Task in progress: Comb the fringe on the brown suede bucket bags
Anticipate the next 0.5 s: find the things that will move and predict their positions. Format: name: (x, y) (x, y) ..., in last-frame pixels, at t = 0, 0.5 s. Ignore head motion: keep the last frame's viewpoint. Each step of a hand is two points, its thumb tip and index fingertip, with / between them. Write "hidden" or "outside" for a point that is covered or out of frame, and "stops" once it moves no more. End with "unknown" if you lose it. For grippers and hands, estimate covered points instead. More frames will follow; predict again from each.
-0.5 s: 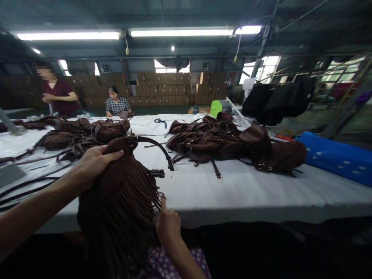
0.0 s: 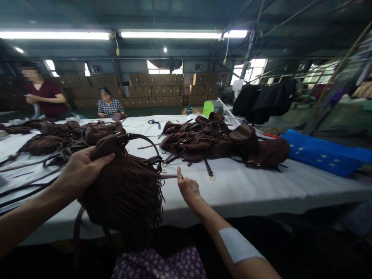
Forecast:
brown suede fringed bucket bag: (123, 186) (80, 173)
small pale comb: (180, 178) (201, 184)
left hand: (120, 155)/(118, 150) (80, 134)/(72, 129)
right hand: (184, 182)/(179, 169) (202, 180)/(200, 175)

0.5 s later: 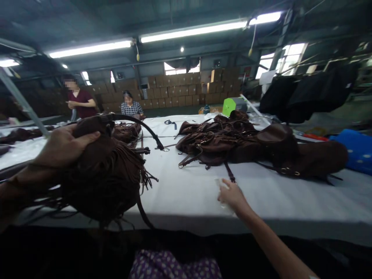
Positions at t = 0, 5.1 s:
small pale comb: (221, 192) (225, 183)
left hand: (102, 136)/(97, 131) (155, 153)/(154, 153)
right hand: (222, 188)/(220, 181) (223, 180)/(223, 186)

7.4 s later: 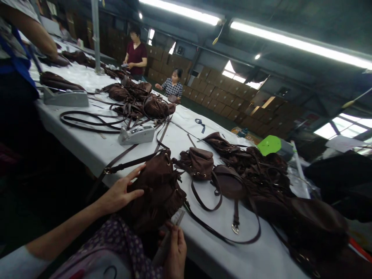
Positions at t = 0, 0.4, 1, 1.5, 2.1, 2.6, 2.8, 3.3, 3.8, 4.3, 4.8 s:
brown suede fringed bucket bag: (154, 194) (149, 200) (148, 195) (142, 213) (161, 216) (156, 227) (162, 231) (154, 237) (151, 247) (159, 242) (172, 222)
small pale comb: (170, 235) (165, 231) (166, 228) (181, 213) (150, 227) (205, 243) (166, 245) (213, 250) (162, 233) outside (175, 253)
left hand: (145, 189)/(145, 166) (118, 185)/(133, 187) (141, 180)/(144, 175) (144, 188)/(150, 186) (157, 188)/(160, 180) (156, 187)/(159, 185) (165, 198)/(167, 195) (153, 196)/(155, 190) (164, 199)/(165, 198) (167, 198)/(168, 197) (164, 188)/(165, 184)
right hand: (176, 226)/(167, 227) (170, 222)/(163, 224) (175, 235)/(167, 224) (185, 213)/(179, 209) (159, 234)/(154, 215) (204, 250)/(204, 233) (172, 259)/(167, 239) (217, 258)/(209, 245) (164, 235)/(154, 231) outside (172, 267)/(164, 257)

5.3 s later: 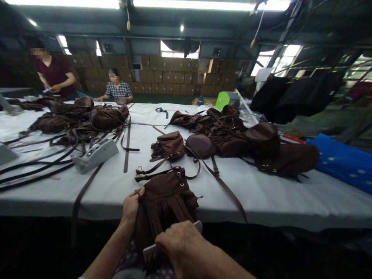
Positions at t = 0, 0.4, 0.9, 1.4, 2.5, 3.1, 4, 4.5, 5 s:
brown suede fringed bucket bag: (166, 209) (154, 202) (161, 228) (161, 237) (122, 222) (107, 218) (109, 220) (101, 223) (88, 205)
small pale comb: (171, 241) (188, 218) (182, 214) (198, 220) (226, 254) (161, 246) (198, 227) (136, 224) hidden
left hand: (146, 188)/(147, 188) (135, 178)/(136, 177) (140, 225)/(140, 217) (150, 202)/(151, 198) (106, 188)/(109, 182) (90, 189)/(94, 185) (102, 194)/(105, 186) (95, 195)/(97, 187) (62, 181)/(63, 176)
right hand: (167, 269)/(161, 255) (196, 214)/(189, 215) (182, 210)/(179, 208) (197, 217)/(196, 206) (221, 230)/(219, 217) (173, 253)/(160, 224) (199, 202)/(206, 191) (135, 236)/(137, 203) unknown

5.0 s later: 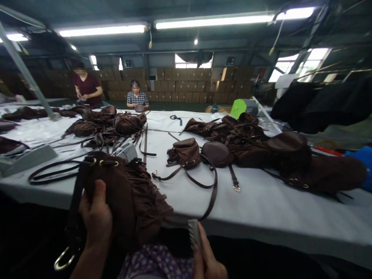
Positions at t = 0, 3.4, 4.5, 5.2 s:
brown suede fringed bucket bag: (119, 203) (141, 245) (155, 229) (137, 188)
small pale comb: hidden (176, 223) (155, 193) (162, 189)
left hand: (102, 179)/(101, 175) (116, 209)/(135, 212) (165, 179)/(164, 184) (140, 154)/(139, 157)

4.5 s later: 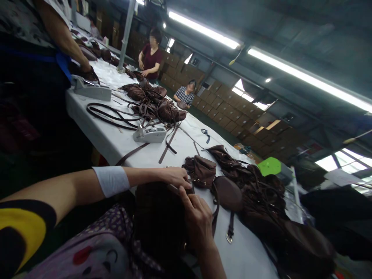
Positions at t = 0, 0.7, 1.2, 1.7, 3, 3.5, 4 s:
brown suede fringed bucket bag: (160, 219) (160, 173) (168, 191) (166, 178) (168, 162) (174, 178) (173, 158)
small pale comb: (179, 192) (186, 193) (191, 194) hidden hidden (168, 175) (190, 223)
left hand: (191, 187)/(184, 188) (180, 150)/(176, 151) (204, 165)/(198, 166) (191, 159)/(185, 158) (175, 138)/(172, 144) (191, 158)/(188, 163) (185, 138)/(181, 141)

